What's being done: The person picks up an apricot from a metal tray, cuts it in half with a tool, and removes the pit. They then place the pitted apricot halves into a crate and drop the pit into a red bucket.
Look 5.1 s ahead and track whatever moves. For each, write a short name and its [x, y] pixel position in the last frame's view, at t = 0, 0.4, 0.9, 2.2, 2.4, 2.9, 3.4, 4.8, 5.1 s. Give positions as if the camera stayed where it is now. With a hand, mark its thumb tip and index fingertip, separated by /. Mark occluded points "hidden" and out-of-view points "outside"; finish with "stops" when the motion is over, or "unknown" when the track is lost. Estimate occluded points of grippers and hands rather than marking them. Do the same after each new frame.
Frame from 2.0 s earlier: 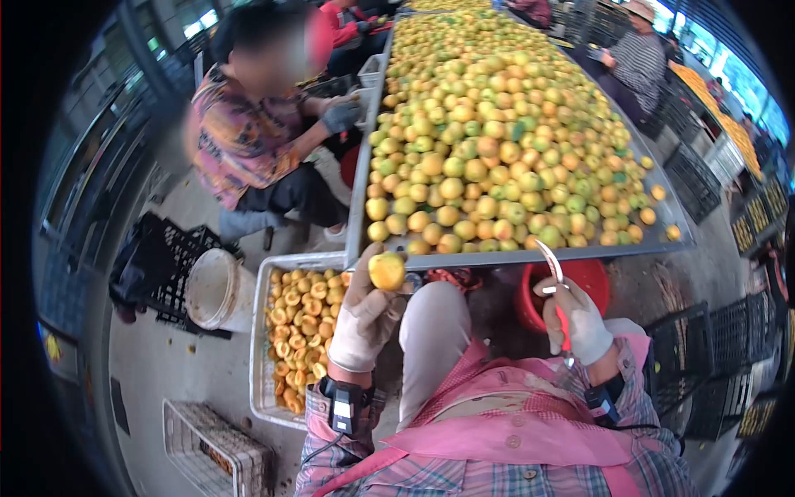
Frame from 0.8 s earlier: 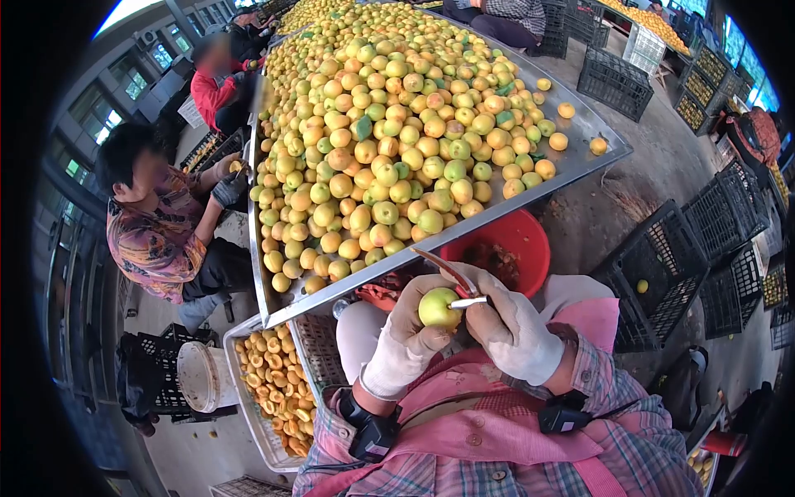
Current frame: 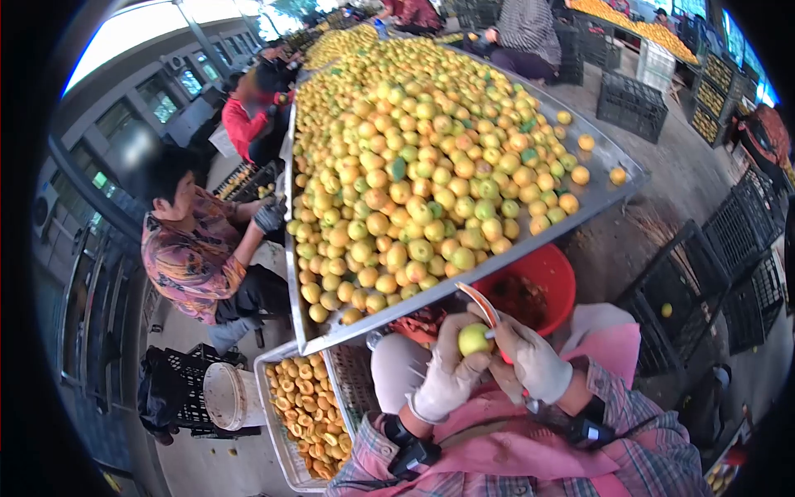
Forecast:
red-handled curved pitting knife: [496, 328] [523, 325] [514, 338] [516, 335] [517, 337] [516, 343] [519, 338] [512, 344] [513, 347]
yellow-green apricot: [475, 340] [486, 336] [481, 324] [482, 323] [483, 323] [488, 332] stops
left hand: [492, 360]/[481, 326] [496, 353]/[488, 315] [486, 338]/[483, 309] [489, 332]/[494, 304] [498, 334]/[494, 307] [489, 341]/[504, 313] [513, 345]/[499, 311] [511, 348]/[483, 312] [517, 353]/[487, 320]
right hand: [502, 322]/[475, 316] [532, 319]/[502, 317] [508, 351]/[510, 338] [508, 352]/[512, 332] [508, 353]/[511, 331] [510, 359]/[508, 337] [508, 351]/[511, 329] [502, 361]/[506, 333] [497, 366]/[490, 314]

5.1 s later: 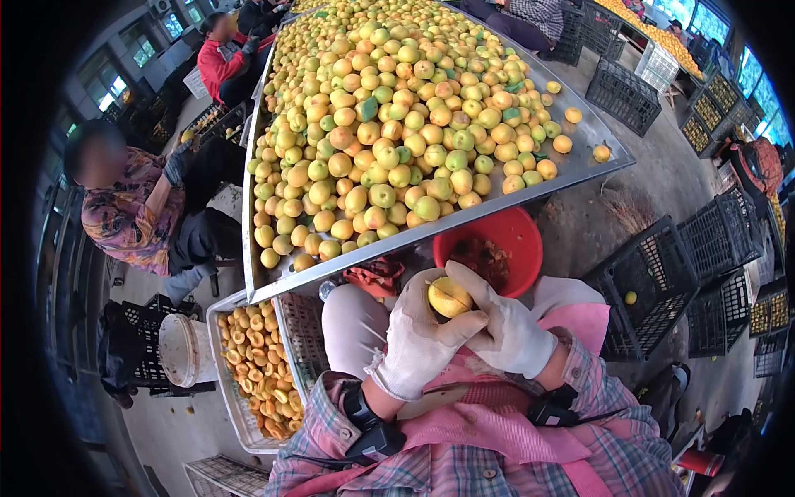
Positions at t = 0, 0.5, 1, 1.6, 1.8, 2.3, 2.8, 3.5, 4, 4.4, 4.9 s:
red-handled curved pitting knife: [477, 310] [479, 315] [481, 321] [465, 327] [438, 335] [454, 342] [454, 309] [440, 311] [464, 295] [529, 280] [600, 309]
yellow-green apricot: [450, 296] [443, 308] [447, 314] [395, 304] [364, 312] [335, 324] [306, 335] [417, 332] [415, 324] [425, 327] [439, 344]
left hand: [482, 318]/[450, 276] [470, 319]/[445, 298] [463, 332]/[449, 304] [363, 299]/[417, 289] [328, 313]/[376, 299] [244, 399]/[248, 392] [312, 360]/[302, 311] [431, 360]/[425, 310] [426, 358]/[423, 302] [432, 350]/[431, 295] [463, 370]/[455, 327]
right hand: [458, 331]/[455, 268] [451, 341]/[437, 279] [465, 339]/[448, 288] [448, 329]/[438, 278] [421, 338]/[410, 286] [442, 337]/[427, 321] [438, 319]/[426, 317] [426, 305]/[420, 316] [443, 296]/[434, 303] [488, 276]/[476, 256] [568, 307]/[541, 237]

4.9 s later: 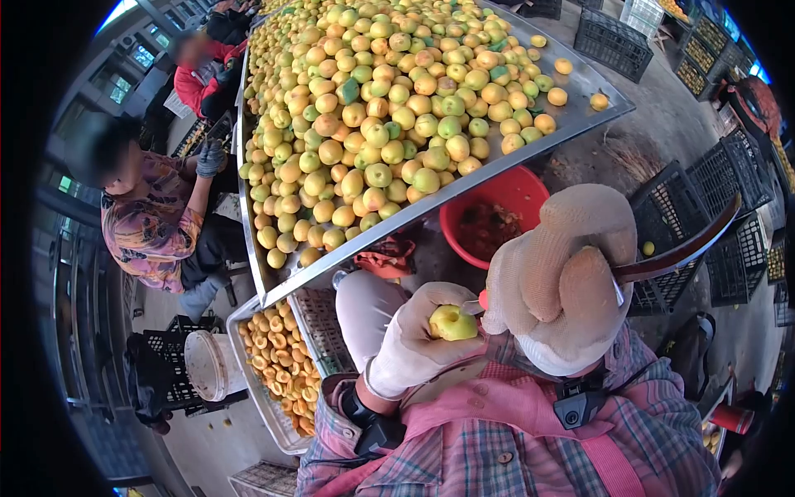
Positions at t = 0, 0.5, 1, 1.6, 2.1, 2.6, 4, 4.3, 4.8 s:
red-handled curved pitting knife: [624, 273] [523, 277] [440, 343] [417, 395] [495, 245] [433, 327] [453, 262] [458, 263] [454, 284]
yellow-green apricot: [452, 323] [465, 339] hidden hidden [467, 334] hidden hidden hidden [421, 284]
left hand: [481, 348]/[467, 303] [491, 363]/[489, 323] [489, 385]/[498, 353] [490, 394]/[502, 364] [488, 352]/[489, 326] [491, 343]/[488, 334] [424, 278]/[429, 266] [421, 273]/[436, 268] [396, 267]/[422, 271]
right hand: [585, 275]/[542, 192] [446, 307]/[415, 240] [422, 382]/[377, 347] [410, 425]/[373, 413] [457, 248]/[437, 256] [414, 354]/[413, 348] [429, 272]/[424, 269] [432, 279]/[427, 273] [434, 303]/[426, 273]

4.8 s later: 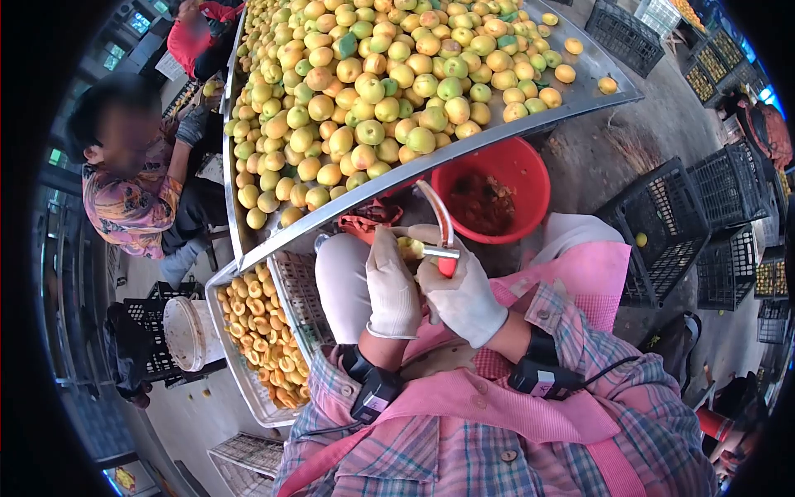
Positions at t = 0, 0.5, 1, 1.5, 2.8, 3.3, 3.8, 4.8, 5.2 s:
red-handled curved pitting knife: [446, 251] [428, 243] [267, 350] [313, 289] [486, 205] [461, 184] [296, 217] [440, 162] [476, 169]
yellow-green apricot: [410, 248] [381, 265] [291, 332] [241, 369] [428, 236] [320, 268] [292, 304] [399, 276] [420, 300]
left hand: [384, 228]/[411, 235] [399, 270]/[394, 243] [258, 355]/[265, 341] [236, 373]/[239, 360] [400, 209]/[437, 217] [323, 273]/[324, 248] [313, 303]/[301, 287] [439, 294]/[429, 252] [453, 336]/[456, 288]
right hand: [423, 271]/[416, 237] [403, 251]/[394, 251] [261, 376]/[257, 355] [294, 286]/[302, 300] [449, 224]/[439, 207] [430, 175]/[427, 176] [247, 221]/[252, 251] [381, 166]/[423, 232] [446, 154]/[460, 241]

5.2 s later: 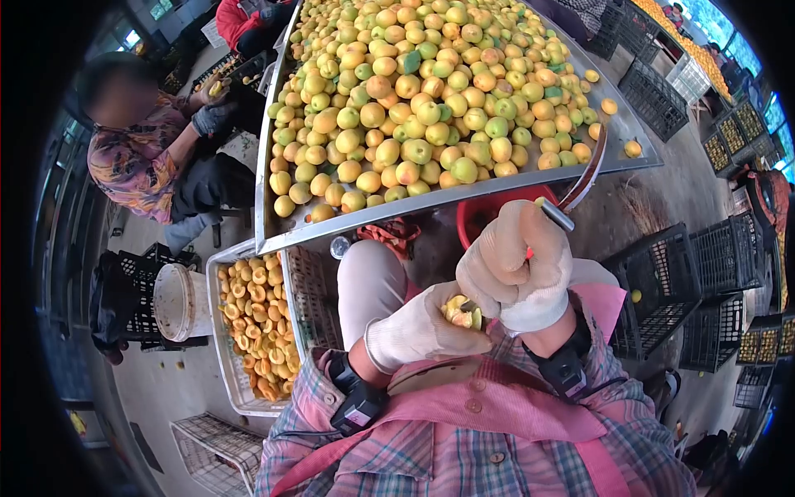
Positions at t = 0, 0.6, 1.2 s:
red-handled curved pitting knife: [555, 214] [529, 220] [532, 262]
left hand: [488, 349]/[494, 308] [459, 324]/[464, 277] [474, 349]/[484, 304]
right hand: [536, 196]/[529, 266] [482, 206]/[487, 259] [469, 275]/[462, 267]

